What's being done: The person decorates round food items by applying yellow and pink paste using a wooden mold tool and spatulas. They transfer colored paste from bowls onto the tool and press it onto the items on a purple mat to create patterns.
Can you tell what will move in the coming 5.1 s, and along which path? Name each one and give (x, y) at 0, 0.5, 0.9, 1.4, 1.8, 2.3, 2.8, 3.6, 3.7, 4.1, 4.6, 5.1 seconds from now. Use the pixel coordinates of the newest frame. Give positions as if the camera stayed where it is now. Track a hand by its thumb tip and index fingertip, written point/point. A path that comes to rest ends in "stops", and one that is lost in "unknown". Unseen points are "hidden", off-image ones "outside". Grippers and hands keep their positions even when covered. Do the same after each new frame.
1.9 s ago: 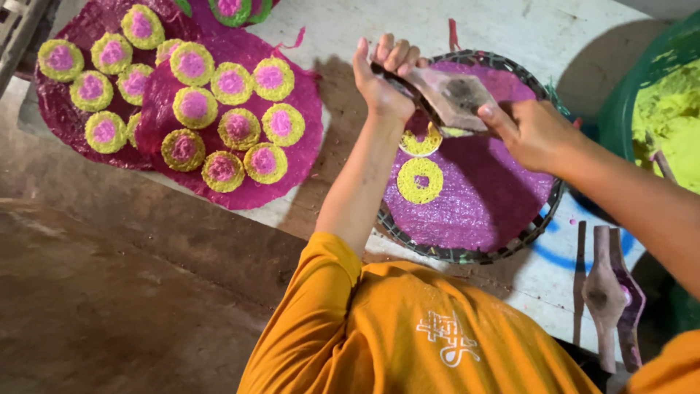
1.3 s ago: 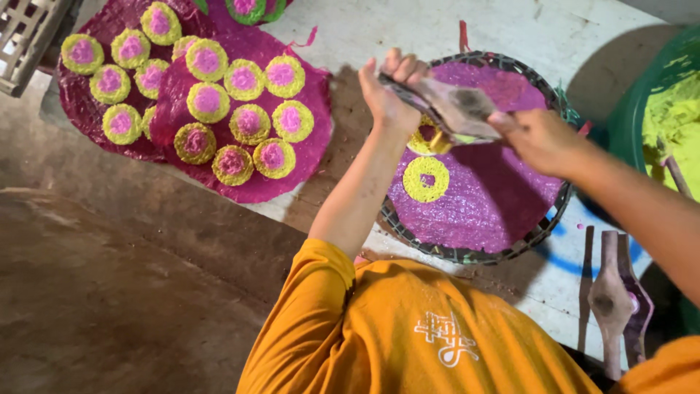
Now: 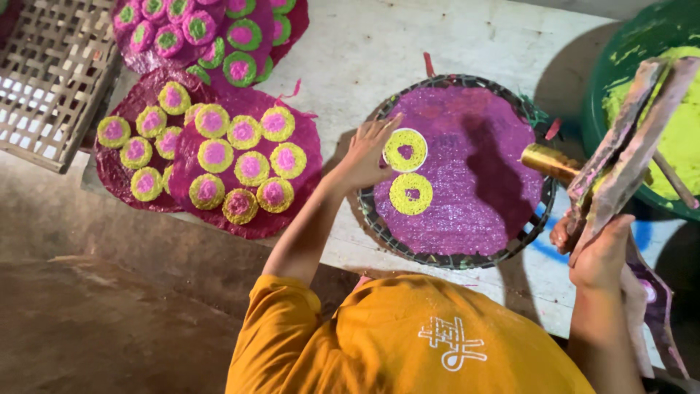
wooden dough press with brass nozzle: (612, 164) (622, 172) (547, 193) (526, 371) (511, 356) (553, 258) (557, 233) (544, 116) (566, 136) (560, 193) (521, 196) (408, 148)
white plastic ring: (405, 150) (424, 128) (450, 121) stops
wooden spatula: (672, 178) (672, 178) (672, 178) (672, 178) (672, 178) (672, 178) (672, 178) outside outside (687, 211) (666, 211) (567, 177)
left hand: (389, 171)/(397, 116) (412, 154)/(420, 87) (500, 223)/(539, 156) (477, 371)/(531, 333) (458, 309)/(485, 285) (498, 273)/(509, 272) (536, 261)/(541, 250) (572, 126)/(561, 103) (592, 143)/(585, 115) (580, 220)/(565, 185) (545, 210)/(534, 167) (438, 162)/(417, 135)
right hand: (638, 227)/(573, 216) (645, 234)/(577, 217) (561, 256)/(569, 242) outside/(576, 345) outside outside outside outside outside (664, 238)/(642, 215) outside/(676, 210) (644, 231)/(608, 188)

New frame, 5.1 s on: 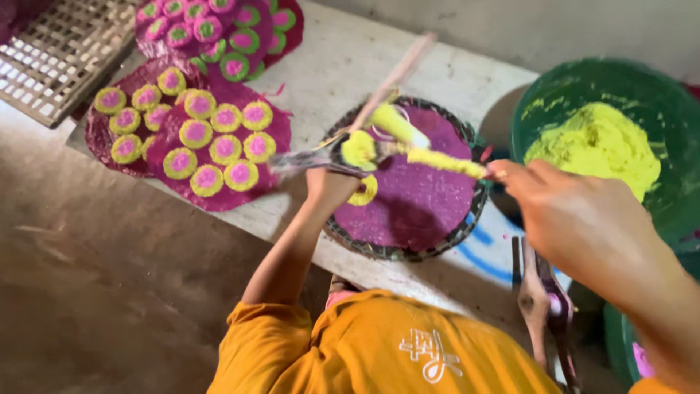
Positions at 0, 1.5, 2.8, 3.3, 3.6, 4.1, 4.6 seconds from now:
wooden dough press with brass nozzle: (359, 148) (453, 219) (501, 225) (493, 207) (484, 212) (482, 214) (405, 215)
white plastic ring: (392, 120) (392, 120) (392, 120) (392, 120) (356, 186) (357, 192) (353, 206)
round woven tray with purple mat: (400, 178) (400, 178) (413, 204) (414, 193) (393, 192) stops
wooden spatula: (459, 166) (578, 225) stops
left hand: (380, 162)/(367, 139) (423, 252)/(443, 237) (355, 174)/(359, 164) (368, 257)/(348, 230) (357, 225)/(344, 175) (361, 222)/(357, 165) (310, 155)/(337, 146)
right hand: (507, 209)/(484, 175) (536, 196)/(559, 144) (463, 284)/(465, 254) (464, 269)/(467, 236) (453, 271)/(459, 241) (453, 266)/(458, 246) (473, 231)/(453, 254)

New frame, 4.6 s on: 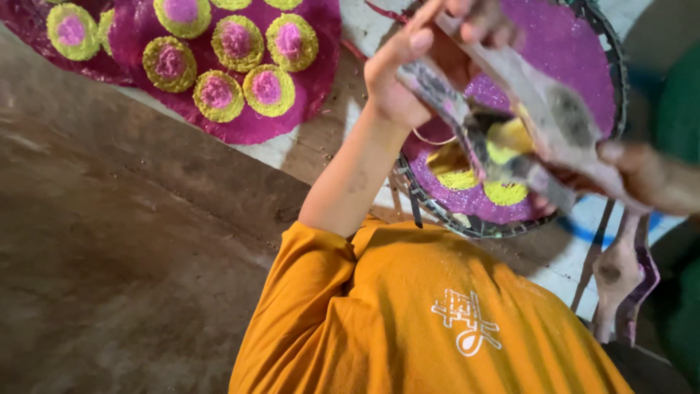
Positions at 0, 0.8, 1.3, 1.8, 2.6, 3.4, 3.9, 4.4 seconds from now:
wooden dough press with brass nozzle: (520, 131) (488, 85) (463, 76) (613, 62) (625, 60) (490, 24) (473, 6) (598, 16)
white plastic ring: (435, 120) (435, 120) (435, 120) (432, 95) (451, 38) (463, 59) stops
left hand: (404, 44)/(457, 22) (380, 2)/(401, 6) outside (432, 104)/(442, 11) (469, 46)/outside outside outside (474, 3)/outside
right hand: (595, 144)/(539, 161) (539, 99)/(546, 153) (510, 103)/(518, 142) outside/(603, 136) outside/(585, 119) (533, 32)/(542, 91) (516, 21)/(519, 61) (667, 39)/(623, 93)

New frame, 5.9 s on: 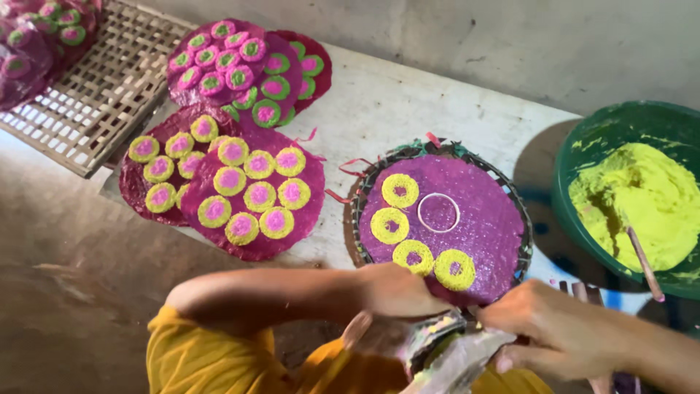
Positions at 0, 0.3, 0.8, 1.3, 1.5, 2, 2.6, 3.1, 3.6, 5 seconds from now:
wooden dough press with brass nozzle: (448, 352) (441, 338) (467, 230) (412, 218) (406, 230) (415, 205) (463, 225) (388, 205) (398, 189) (421, 249)
wooden spatula: (640, 257) (640, 257) (640, 257) (661, 174) (642, 181) (590, 202) (510, 233) (446, 209) (436, 217) (640, 267)
left hand: (423, 330)/(450, 316) (390, 310)/(422, 288) (447, 263)/(464, 256) (415, 249)/(419, 245) (409, 257)/(413, 255) (424, 228)/(425, 222) (468, 250)/(461, 201) (400, 214)/(387, 180) (403, 199)/(398, 170) (426, 281)/(430, 263)
right hand: (494, 364)/(495, 342) (534, 374)/(506, 362) (606, 215)/(630, 178) (682, 199)/(672, 197) (647, 177)/(647, 181) (578, 200)/(583, 203) (547, 256)/(526, 242) (488, 253)/(482, 226) (457, 246)/(456, 227) (488, 258)/(509, 258)

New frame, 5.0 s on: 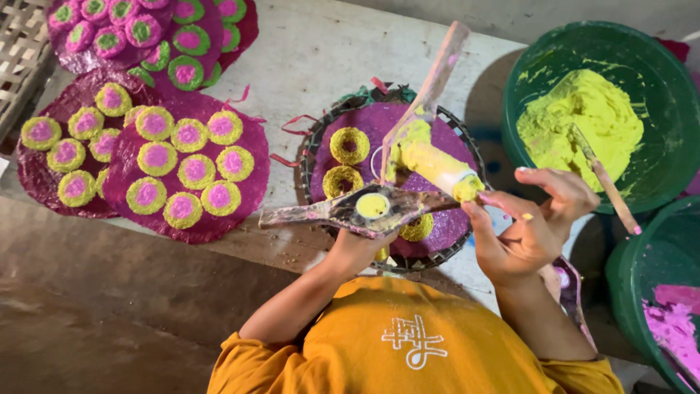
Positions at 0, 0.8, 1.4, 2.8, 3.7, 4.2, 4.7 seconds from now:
wooden dough press with brass nozzle: (388, 197) (409, 204) (445, 221) (459, 177) (394, 171) (395, 162) (453, 168)
white plastic ring: (392, 164) (392, 164) (392, 164) (383, 186) stops
left hand: (396, 230)/(398, 211) (403, 242)/(407, 229) (422, 257)/(428, 231) (379, 195)/(382, 156) (318, 128)/(330, 136) (324, 112)/(335, 123) (374, 140)/(387, 128)
right hand: (461, 202)/(483, 199) (543, 250)/(548, 249) (530, 216)/(545, 162) (502, 218)/(456, 217) (430, 178)/(452, 218) (427, 173)/(444, 198) (506, 179)/(489, 208)

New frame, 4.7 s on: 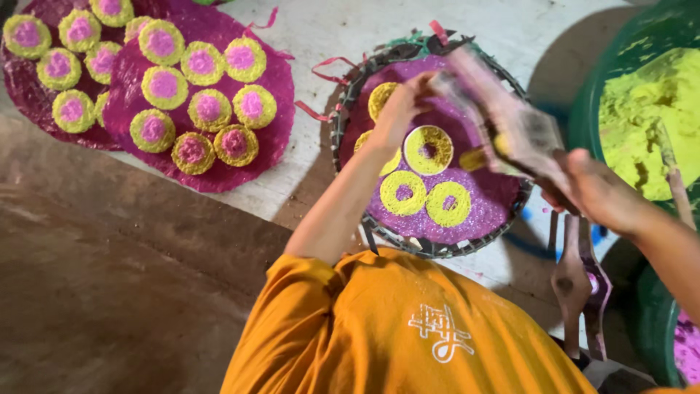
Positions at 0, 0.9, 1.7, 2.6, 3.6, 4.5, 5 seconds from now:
wooden dough press with brass nozzle: (509, 131) (642, 171) (498, 137) (500, 146) (645, 186) (485, 311) (484, 217)
white plastic ring: (428, 150) (485, 158) (480, 159) (480, 159) (481, 94) (582, 117) (582, 117)
left hand: (420, 89)/(438, 74) (471, 184)/(497, 122) (440, 52)/(443, 73) (455, 69)/(455, 86) (476, 128)/(477, 56) (445, 265)/(481, 271) (419, 206)/(424, 194)
right hand: (575, 155)/(540, 182) (687, 231)/(590, 214) (532, 154)/(539, 201) (537, 161)/(540, 184) (654, 249)/(589, 239) (598, 387)/(586, 352) (678, 339)/(685, 307)

